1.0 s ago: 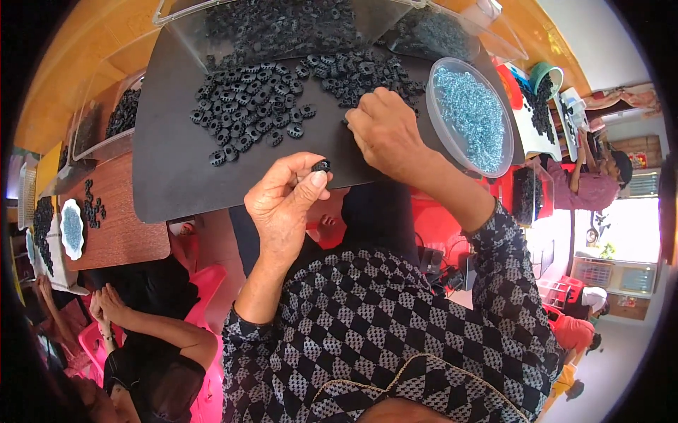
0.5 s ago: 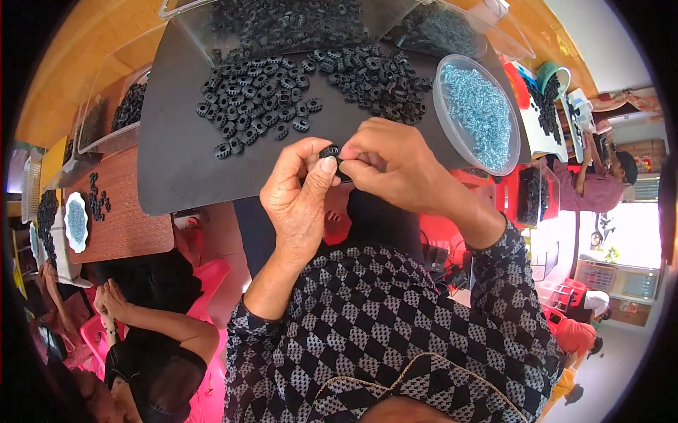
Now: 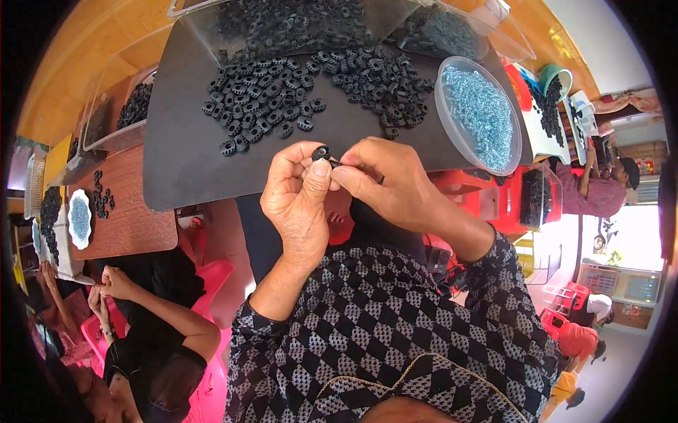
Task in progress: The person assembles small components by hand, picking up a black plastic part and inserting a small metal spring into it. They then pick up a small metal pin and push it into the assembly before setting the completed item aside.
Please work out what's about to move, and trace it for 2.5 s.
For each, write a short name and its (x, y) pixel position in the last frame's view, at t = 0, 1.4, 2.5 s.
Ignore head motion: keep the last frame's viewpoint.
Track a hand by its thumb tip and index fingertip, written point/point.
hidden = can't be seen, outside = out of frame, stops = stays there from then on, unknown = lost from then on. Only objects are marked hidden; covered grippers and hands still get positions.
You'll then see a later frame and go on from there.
black oval plastic part: (321, 154) (348, 173) (345, 179)
small dark pin: (335, 162) (362, 174) (357, 176)
left hand: (324, 160)/(317, 147) (347, 177)/(349, 162) (345, 183)/(347, 172)
right hand: (337, 181)/(353, 170) (375, 177)/(379, 175) (365, 185)/(376, 184)

